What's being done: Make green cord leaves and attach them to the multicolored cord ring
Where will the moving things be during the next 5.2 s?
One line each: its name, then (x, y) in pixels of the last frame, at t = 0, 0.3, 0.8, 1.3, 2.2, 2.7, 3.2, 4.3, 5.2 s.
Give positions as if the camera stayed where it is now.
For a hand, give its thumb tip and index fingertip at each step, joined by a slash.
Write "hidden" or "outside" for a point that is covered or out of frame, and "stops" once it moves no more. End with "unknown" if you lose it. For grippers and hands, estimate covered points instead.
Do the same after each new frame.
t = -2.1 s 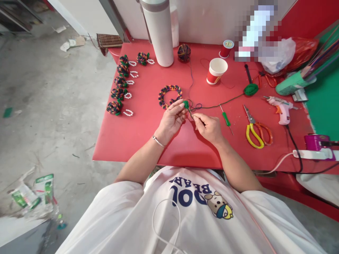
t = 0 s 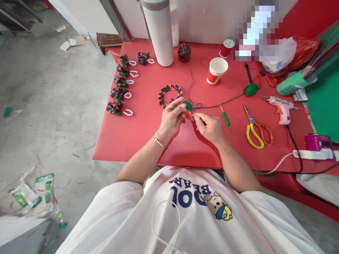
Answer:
green cord leaf: (188, 106) (188, 106) (189, 106) (189, 107) (189, 107) (189, 107) (190, 108) (186, 106) (200, 121)
metal needle: (192, 114) (192, 114) (193, 115) (193, 115) (193, 115) (193, 115) (194, 114) (192, 114) (203, 112)
left hand: (187, 104)/(183, 99) (188, 105)/(183, 99) (189, 106)/(184, 99) (187, 104)/(183, 99) (187, 104)/(183, 99) (187, 104)/(184, 99) (188, 105)/(184, 99) (189, 103)/(185, 108) (204, 123)/(198, 123)
right hand: (195, 117)/(191, 115) (196, 117)/(191, 116) (196, 117)/(191, 116) (195, 117)/(190, 115) (196, 117)/(190, 115) (196, 116)/(191, 114) (196, 116)/(191, 114) (197, 114)/(193, 114) (200, 111)/(201, 113)

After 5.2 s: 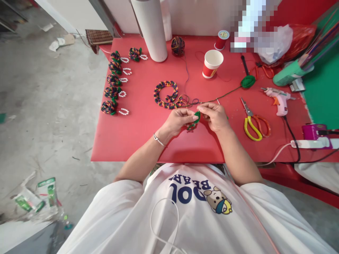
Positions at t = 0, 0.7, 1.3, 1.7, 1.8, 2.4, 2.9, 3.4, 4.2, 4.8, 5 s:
green cord leaf: (197, 116) (198, 118) (200, 118) (202, 121) (203, 125) (197, 117) (200, 111) (198, 108) (195, 110) (191, 107) (192, 107)
metal needle: (200, 107) (202, 102) (209, 98) (213, 91) (220, 87) (200, 108) hidden hidden hidden hidden hidden
left hand: (201, 118)/(195, 119) (203, 120)/(195, 119) (203, 123)/(197, 120) (204, 127)/(198, 123) (205, 130)/(199, 125) (200, 121)/(195, 115) (198, 113)/(194, 115) (198, 111)/(196, 113) (195, 111)/(187, 114) (191, 108)/(189, 103) (192, 107)/(190, 106)
right hand: (197, 106)/(198, 109) (197, 106)/(197, 108) (205, 100)/(205, 104) (212, 90)/(211, 100) (218, 87)/(215, 97) (198, 109)/(201, 115) (203, 103)/(204, 110) (201, 107)/(201, 111) (196, 110)/(198, 112) (194, 111)/(193, 106) (192, 110)/(192, 111)

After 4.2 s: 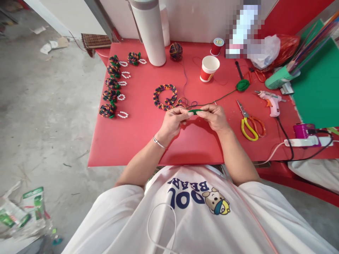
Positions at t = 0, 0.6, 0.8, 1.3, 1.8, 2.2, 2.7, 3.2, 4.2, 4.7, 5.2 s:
left hand: (195, 114)/(187, 116) (191, 110)/(188, 106) (191, 109)/(189, 108) (189, 106)/(187, 109) (182, 106)/(184, 106) (188, 109)/(189, 109) (177, 97)/(178, 109) (194, 112)/(189, 115) (197, 114)/(192, 116) stops
right hand: (196, 112)/(197, 114) (193, 113)/(192, 108) (192, 113)/(191, 113) (193, 113)/(191, 115) (194, 113)/(192, 115) (192, 113)/(192, 115) (195, 110)/(195, 114) (196, 108)/(194, 110) (198, 105)/(197, 109) (195, 109)/(191, 109) (198, 106)/(197, 110)

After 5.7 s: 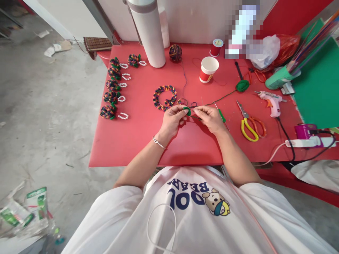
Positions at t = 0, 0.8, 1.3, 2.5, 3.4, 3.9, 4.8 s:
green cord leaf: (188, 111) (187, 114) (189, 112) (180, 113) (188, 116) stops
left hand: (190, 111)/(186, 110) (188, 106)/(183, 113) (187, 101)/(187, 111) (189, 115)/(187, 111) stops
right hand: (194, 109)/(192, 111) (188, 119)/(193, 123) (188, 116)/(192, 120) (199, 103)/(199, 105) (199, 106)/(197, 102) (190, 115)/(187, 114) (192, 115)/(190, 114)

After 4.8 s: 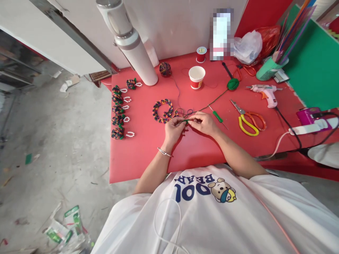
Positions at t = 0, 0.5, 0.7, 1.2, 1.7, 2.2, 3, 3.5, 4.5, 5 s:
yellow and orange scissors: (248, 120) (248, 120) (248, 120) (248, 120) (247, 119) (222, 145) (205, 142) stops
left hand: (188, 122)/(185, 120) (185, 122)/(185, 118) (189, 127)/(187, 116) (187, 121)/(186, 118) (181, 116)/(185, 119) (186, 119)/(185, 121) (187, 120)/(184, 121) (188, 122)/(185, 123) stops
right hand: (189, 122)/(188, 121) (191, 120)/(189, 122) (191, 119)/(189, 121) (225, 112)/(222, 106) (250, 125)/(251, 110) (224, 135)/(206, 139) (198, 131)/(192, 137) (197, 131)/(190, 136) (198, 134)/(192, 140) (199, 133)/(190, 139)

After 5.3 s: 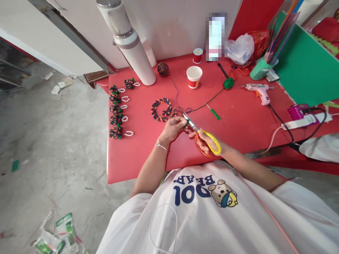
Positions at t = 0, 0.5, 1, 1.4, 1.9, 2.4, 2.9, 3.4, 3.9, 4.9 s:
green cord leaf: (187, 122) (182, 119) (186, 120) (187, 119) (162, 104) (161, 106) stops
yellow and orange scissors: (204, 138) (240, 120) (245, 121) stops
green cord strand: (201, 107) (201, 107) (201, 107) (201, 107) (201, 107) (201, 107) (205, 113) (196, 116) (194, 116) (190, 109)
left hand: (188, 122)/(185, 124) (184, 115)/(183, 119) (188, 121)/(185, 120) (185, 118)/(184, 118) (178, 118)/(181, 120) (173, 116)/(176, 115) (173, 116)/(177, 114) (175, 116)/(178, 114) (191, 122)/(192, 116) (182, 116)/(183, 113)
right hand: (196, 129)/(189, 136) (238, 122)/(245, 110) (193, 120)/(194, 117) (189, 116)/(188, 119) (161, 100)/(165, 103) (192, 116)/(191, 116) (190, 122)/(191, 125) (183, 93)/(184, 95) (196, 117)/(197, 117) (195, 109)/(196, 111)

